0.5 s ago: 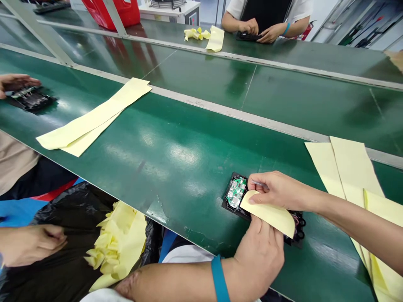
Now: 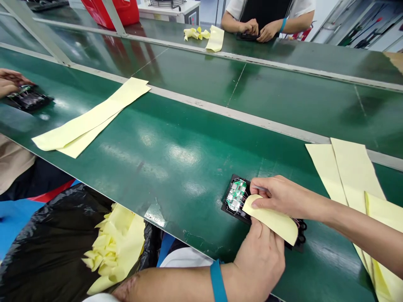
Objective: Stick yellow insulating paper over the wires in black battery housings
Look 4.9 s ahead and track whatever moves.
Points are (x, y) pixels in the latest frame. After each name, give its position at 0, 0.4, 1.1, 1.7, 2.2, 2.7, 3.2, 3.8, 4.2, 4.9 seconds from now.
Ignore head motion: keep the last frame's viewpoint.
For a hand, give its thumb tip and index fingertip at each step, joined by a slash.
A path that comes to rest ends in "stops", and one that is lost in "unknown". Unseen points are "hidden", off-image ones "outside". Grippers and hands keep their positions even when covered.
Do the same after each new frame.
small yellow insulating paper strip: (272, 218) (270, 217) (262, 210) (256, 205) (256, 205) (256, 205) (255, 203) stops
left hand: (275, 243)/(279, 218) (274, 245)/(276, 219) (270, 239)/(272, 216) (263, 238)/(271, 216) (263, 239)/(277, 215) (261, 238)/(274, 214) (262, 238)/(274, 212) (263, 236)/(273, 214) (263, 237)/(274, 214) (267, 237)/(274, 214)
right hand: (255, 201)/(261, 200) (255, 199)/(257, 200) (273, 176)/(288, 184) (297, 221)/(283, 208) (301, 225)/(283, 211) (308, 226)/(284, 217) (307, 225)/(279, 213) (294, 218)/(280, 216) (293, 220)/(281, 214) (306, 243)/(279, 213)

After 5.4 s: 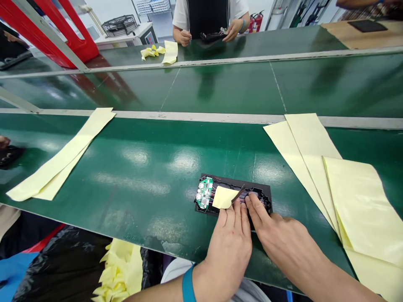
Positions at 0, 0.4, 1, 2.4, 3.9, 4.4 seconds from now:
small yellow insulating paper strip: (225, 197) (226, 198) (231, 200) (233, 203) stops
left hand: (239, 229)/(243, 203) (239, 232)/(246, 207) (246, 249)/(260, 230) (272, 257)/(246, 198) (263, 258)/(249, 205) (265, 254)/(255, 207)
right hand: (274, 226)/(247, 203) (261, 224)/(244, 204) (267, 225)/(247, 204) (280, 230)/(252, 202) (273, 213)/(260, 209) (263, 203)/(255, 201)

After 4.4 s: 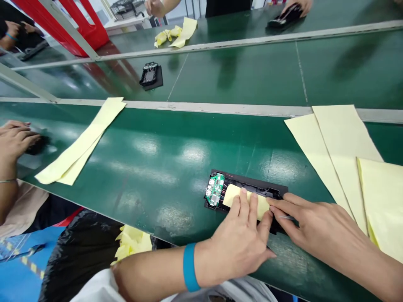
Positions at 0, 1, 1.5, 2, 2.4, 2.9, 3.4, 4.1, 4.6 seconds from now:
black battery housing with circuit board: (246, 200) (238, 211) (231, 209) (233, 207) (234, 208) (229, 209) (227, 208) stops
small yellow insulating paper strip: (246, 201) (237, 210) (230, 207) (234, 205) (234, 205) (228, 204) (227, 201) stops
left hand: (277, 257)/(268, 208) (239, 235)/(239, 227) (243, 231)/(229, 200) (266, 245)/(232, 200) (257, 239)/(228, 193) (253, 253)/(236, 204) (256, 258)/(235, 209) (253, 249)/(235, 207) (249, 245)/(234, 207)
right hand: (279, 206)/(269, 201) (277, 202)/(272, 188) (248, 204)/(241, 190) (245, 190)/(239, 187) (243, 190)/(238, 186) (233, 182)/(229, 178) (225, 177)/(223, 175) (221, 180)/(227, 180) (226, 181)/(225, 187)

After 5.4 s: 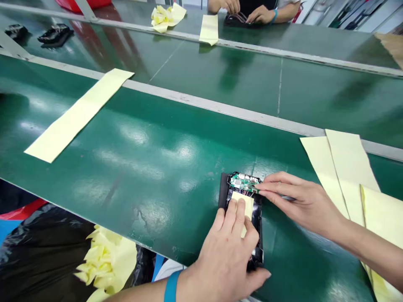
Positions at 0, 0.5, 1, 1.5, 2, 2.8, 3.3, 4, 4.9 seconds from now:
black battery housing with circuit board: (243, 220) (242, 220) (242, 219) (242, 220) (241, 219) (242, 220) (242, 220) (263, 233) (264, 232)
small yellow insulating paper strip: (242, 214) (241, 213) (241, 213) (241, 213) (240, 213) (241, 213) (241, 214) (261, 228) (261, 224)
left hand: (271, 274)/(250, 222) (263, 266)/(252, 223) (262, 265)/(252, 224) (264, 266)/(252, 225) (263, 265)/(252, 223) (260, 263)/(251, 223) (262, 260)/(252, 222) (256, 203)/(251, 207) (262, 196)/(255, 199)
right hand: (267, 190)/(256, 188) (255, 193)/(248, 189) (260, 194)/(259, 201) (258, 194)/(248, 198) (252, 197)/(255, 202) (263, 198)/(264, 205) (261, 199)/(256, 202) (279, 251)/(276, 248) (273, 256)/(255, 247)

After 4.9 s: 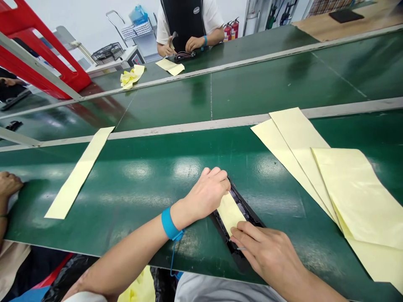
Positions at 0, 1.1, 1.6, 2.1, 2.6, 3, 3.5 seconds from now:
small yellow insulating paper strip: (230, 214) (231, 213) (234, 216) (231, 213) (233, 214) (234, 216) (234, 228)
left hand: (228, 189)/(225, 194) (227, 187)/(227, 192) (235, 191)/(227, 195) (231, 190)/(224, 193) (233, 191)/(226, 193) (226, 205)/(221, 207) (219, 214)/(224, 216)
right hand: (240, 237)/(230, 235) (244, 236)/(231, 237) (243, 235)/(231, 236) (246, 235)/(231, 237) (248, 235)/(232, 235) (250, 237)/(233, 237) (261, 236)/(242, 229)

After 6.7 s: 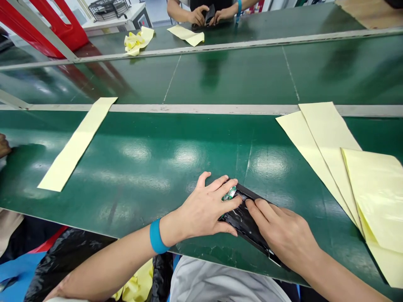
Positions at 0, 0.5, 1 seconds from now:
right hand: (262, 211)/(248, 202) (275, 216)/(261, 213) (283, 221)/(269, 212)

